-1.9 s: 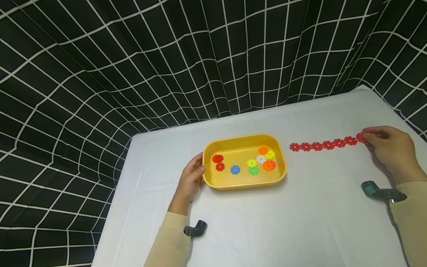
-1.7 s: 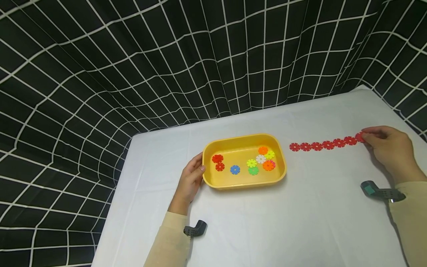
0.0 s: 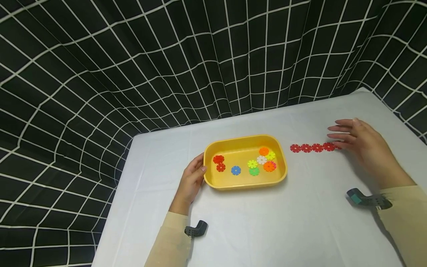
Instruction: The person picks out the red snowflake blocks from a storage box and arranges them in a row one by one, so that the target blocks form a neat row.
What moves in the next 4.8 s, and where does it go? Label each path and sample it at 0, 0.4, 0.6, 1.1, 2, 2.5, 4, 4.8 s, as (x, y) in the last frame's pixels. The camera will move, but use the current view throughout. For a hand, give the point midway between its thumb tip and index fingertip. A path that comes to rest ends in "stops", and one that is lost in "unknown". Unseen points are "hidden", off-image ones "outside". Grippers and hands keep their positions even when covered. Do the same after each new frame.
right hand: (344, 122) (323, 126) (309, 128) (279, 130) (231, 140) (216, 144) (222, 165) (224, 160)

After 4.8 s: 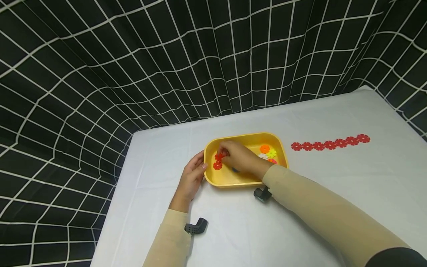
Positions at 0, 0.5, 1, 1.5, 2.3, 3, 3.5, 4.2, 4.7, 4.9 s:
red snowflake block: (222, 154) (223, 150) (234, 148) (246, 149) (284, 139) (318, 135) (341, 132) (370, 134) (376, 134) (375, 135)
right hand: (225, 158) (225, 150) (236, 146) (250, 148) (288, 136) (322, 132) (345, 129) (383, 129) (390, 129) (393, 131)

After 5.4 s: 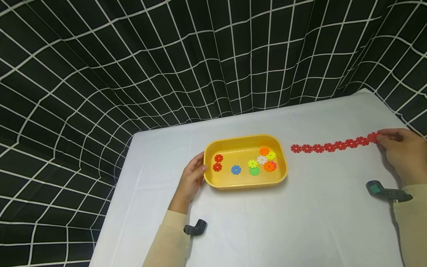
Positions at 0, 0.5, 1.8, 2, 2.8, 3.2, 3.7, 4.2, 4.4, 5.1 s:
right hand: (391, 134) (395, 133) (349, 121) (339, 122) (285, 132) (263, 137) (241, 141) (222, 147) (217, 150) (216, 160)

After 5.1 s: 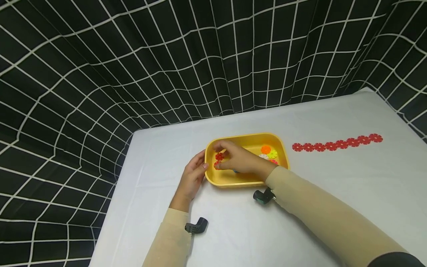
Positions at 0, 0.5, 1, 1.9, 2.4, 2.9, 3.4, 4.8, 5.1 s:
red snowflake block: (218, 165) (218, 165) (220, 169) (221, 171) (220, 164) (221, 158) (233, 149) (278, 141) (290, 141)
right hand: (217, 158) (220, 167) (224, 168) (226, 171) (224, 166) (225, 156) (237, 149) (281, 139) (293, 139)

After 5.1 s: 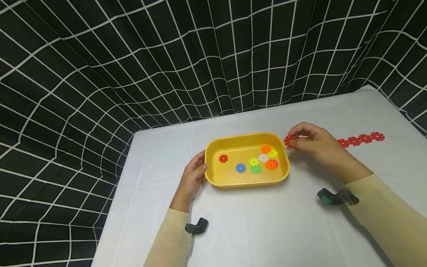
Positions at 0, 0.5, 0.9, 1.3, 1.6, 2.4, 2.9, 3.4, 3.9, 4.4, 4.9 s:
red snowflake block: (290, 141) (313, 139) (336, 134) (353, 130) (367, 128) (391, 132) (391, 133) stops
right hand: (293, 139) (316, 137) (338, 132) (355, 126) (372, 123) (405, 126) (408, 127) (411, 126) (407, 123) (396, 119) (369, 119)

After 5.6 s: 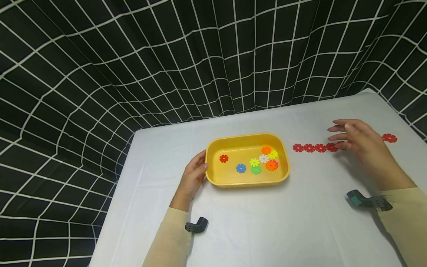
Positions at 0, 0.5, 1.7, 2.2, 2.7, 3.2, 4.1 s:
right hand: (342, 125) (317, 130) (250, 142) (234, 135) (223, 138) (222, 147) (228, 162)

